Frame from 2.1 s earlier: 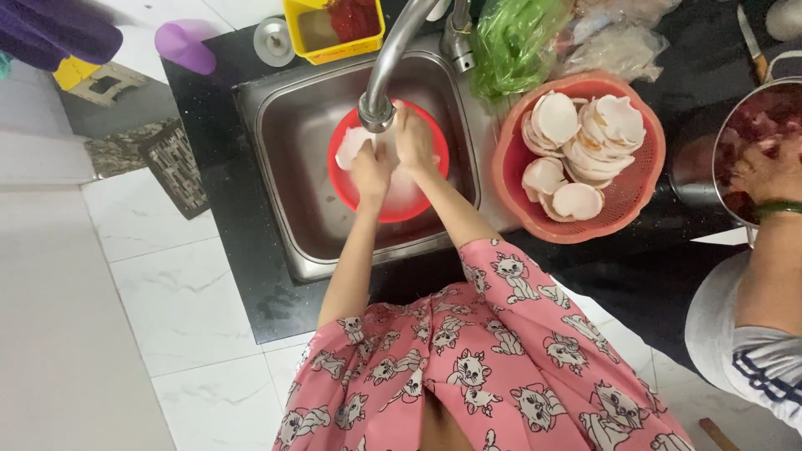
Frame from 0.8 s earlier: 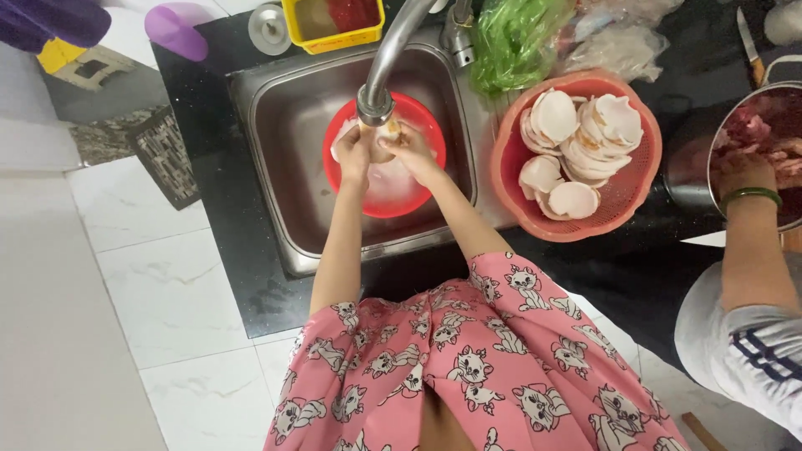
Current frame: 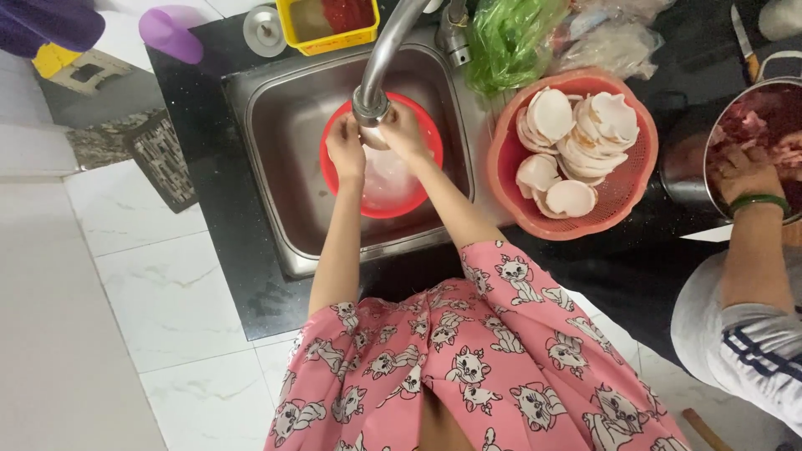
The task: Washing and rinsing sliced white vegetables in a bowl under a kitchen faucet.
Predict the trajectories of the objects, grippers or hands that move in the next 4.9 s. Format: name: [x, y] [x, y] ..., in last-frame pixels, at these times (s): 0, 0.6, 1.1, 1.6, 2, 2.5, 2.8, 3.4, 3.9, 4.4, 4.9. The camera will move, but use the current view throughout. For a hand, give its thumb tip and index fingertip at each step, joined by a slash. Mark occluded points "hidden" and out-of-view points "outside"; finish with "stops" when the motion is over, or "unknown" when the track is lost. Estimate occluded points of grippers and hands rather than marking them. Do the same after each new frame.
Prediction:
curved white vegetable slice: [373, 130] [367, 128] [373, 129] [366, 129] [368, 130] [366, 129] [364, 127] [374, 133] [374, 126] [524, 155] [551, 174]
left hand: [350, 118]/[354, 114] [315, 164]/[285, 155] [370, 112]/[368, 115] [360, 120]/[361, 119] [361, 120]/[362, 117] [355, 120]/[356, 114] [356, 116]/[356, 112] [311, 168]/[314, 174] [299, 193]/[300, 205] [379, 104]/[383, 110] [378, 175]/[375, 177]
right hand: [380, 123]/[380, 119] [363, 128]/[368, 109] [375, 121]/[371, 111] [358, 122]/[359, 121] [370, 124]/[366, 121] [367, 124]/[371, 129] [364, 124]/[366, 123] [378, 125]/[377, 120] [383, 112]/[383, 106] [499, 180]/[500, 171] [515, 194]/[511, 174]

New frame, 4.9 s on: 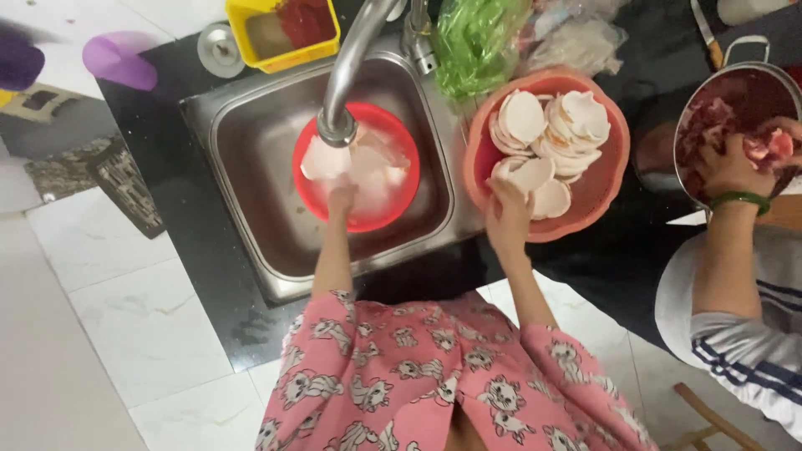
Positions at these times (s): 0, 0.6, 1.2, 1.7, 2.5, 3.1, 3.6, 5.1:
small white vegetable slice: hidden hidden [352, 150] [336, 141] [330, 143] [340, 143] [335, 138] [520, 166]
left hand: [356, 185]/[353, 187] [348, 170]/[342, 164] [340, 140]/[325, 132] [343, 142]/[326, 119] [349, 148]/[310, 120] [326, 138]/[323, 123] [322, 139]/[319, 126] [316, 186]/[317, 183]
right hand: [494, 198]/[488, 179] [492, 234]/[478, 226] [372, 152]/[372, 127] [346, 128]/[342, 108] [341, 134]/[342, 127] [344, 140]/[342, 128] [341, 129]/[342, 112] [523, 169]/[544, 140]

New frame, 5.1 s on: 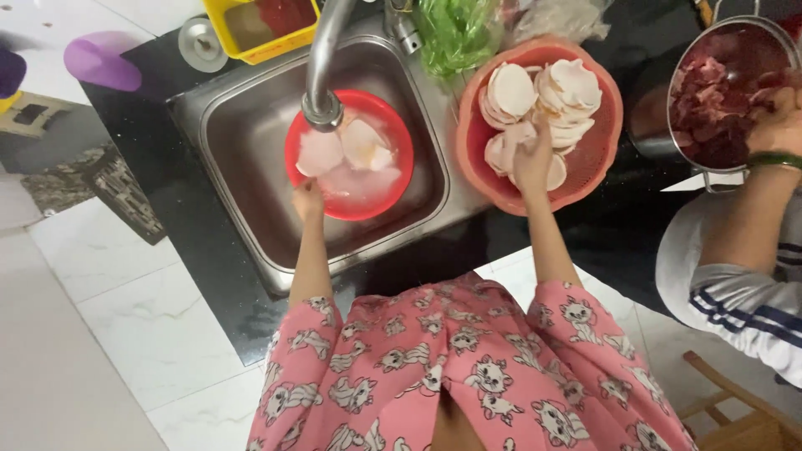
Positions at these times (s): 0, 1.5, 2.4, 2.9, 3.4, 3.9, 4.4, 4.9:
thin white vegetable slice: hidden [347, 142] [341, 128] [309, 123] [384, 123] [531, 88] [516, 90] [516, 90]
left hand: [314, 180]/[315, 176] [341, 155]/[351, 135] [317, 114]/[324, 111] [289, 113]/[290, 110] [333, 152]/[337, 143] [325, 187]/[326, 184] [352, 173]/[321, 167] [343, 155]/[340, 157]
right hand: [520, 145]/[539, 113] [341, 123]/[350, 112] [341, 126]/[346, 113] [330, 121]/[328, 106] [406, 124]/[381, 113] [542, 101]/[556, 100] [516, 159]/[515, 139] [472, 188]/[460, 179]

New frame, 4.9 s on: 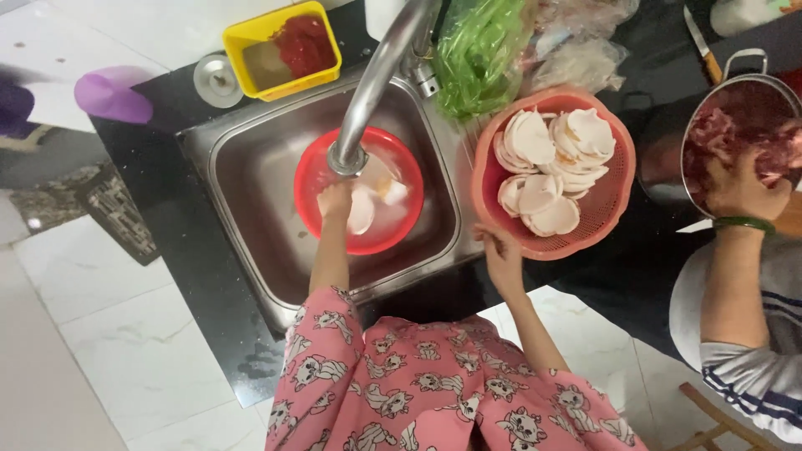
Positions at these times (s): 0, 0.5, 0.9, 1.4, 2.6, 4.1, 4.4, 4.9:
large jagged white vegetable slice: [360, 208] [358, 193] [350, 192] [323, 168] [327, 166] [366, 189] [428, 199] [596, 175]
left hand: [352, 189]/[349, 191] [349, 177]/[346, 167] [328, 179]/[330, 179] [330, 162]/[319, 163] [335, 164]/[324, 158] [334, 192]/[316, 172] [329, 219]/[323, 205] [344, 235]/[343, 221]
right hand: [485, 234]/[474, 225] [389, 194]/[387, 171] [364, 188]/[369, 181] [354, 168]/[348, 148] [343, 178]/[348, 158] [353, 180]/[352, 179] [436, 219]/[435, 210] [573, 189]/[574, 180]

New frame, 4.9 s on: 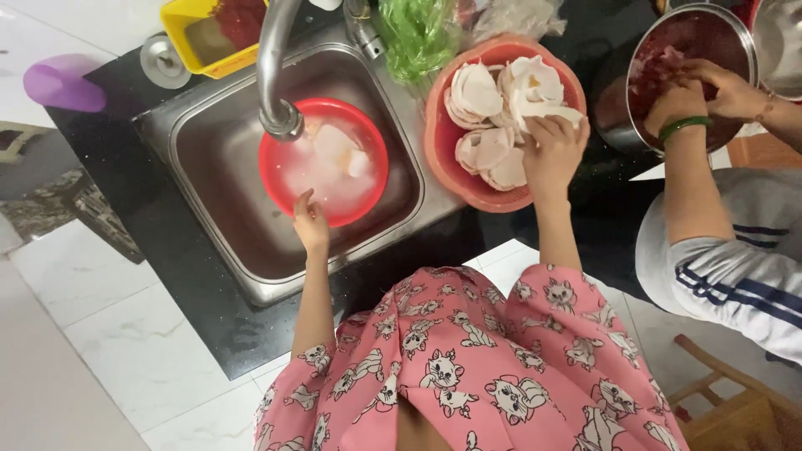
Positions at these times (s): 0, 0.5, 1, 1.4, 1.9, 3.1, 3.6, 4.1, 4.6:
large jagged white vegetable slice: [541, 113] [515, 125] [505, 119] stops
large curved white vegetable slice: hidden hidden hidden [313, 178] [321, 175] [299, 140] [295, 141] [297, 147] [295, 126]
left hand: [314, 204]/[311, 190] [324, 201]/[312, 189] [323, 199]/[310, 195] [322, 177]/[303, 180] [303, 172]/[303, 170] [272, 130]/[278, 142] [276, 132]/[279, 144] [283, 136]/[283, 150] [290, 143]/[265, 130]
right hand: [525, 132]/[524, 122] [497, 153]/[496, 124] [453, 217]/[437, 209] [423, 214]/[405, 210] [393, 214]/[374, 213] [317, 130]/[327, 121] [314, 114]/[315, 126] [319, 112]/[318, 120] [300, 143]/[310, 109]

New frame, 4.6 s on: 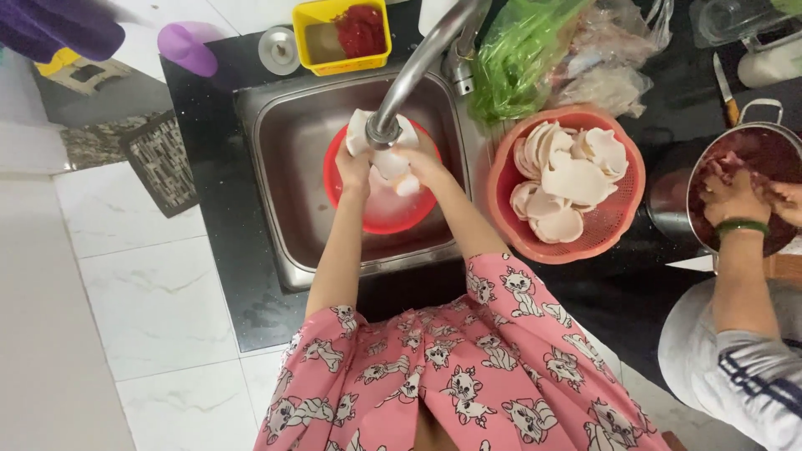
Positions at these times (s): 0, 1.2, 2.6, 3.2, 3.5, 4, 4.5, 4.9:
large curved white vegetable slice: [380, 135] [384, 162] [379, 160] [386, 140] [385, 167] [390, 201] [583, 183] [573, 182]
left hand: [370, 149]/[350, 131] [349, 133]/[372, 142] [384, 184]/[404, 179] [400, 164]/[360, 125] [364, 169]/[367, 155] [366, 204]/[382, 191] [360, 225]/[361, 220] [355, 221]/[355, 217]
right hand: [384, 152]/[399, 124] [385, 144]/[387, 143] [410, 131]/[388, 151] [388, 140]/[386, 131] [394, 178]/[400, 159] [387, 215]/[380, 179] [563, 182]/[596, 177] [564, 186]/[604, 177]

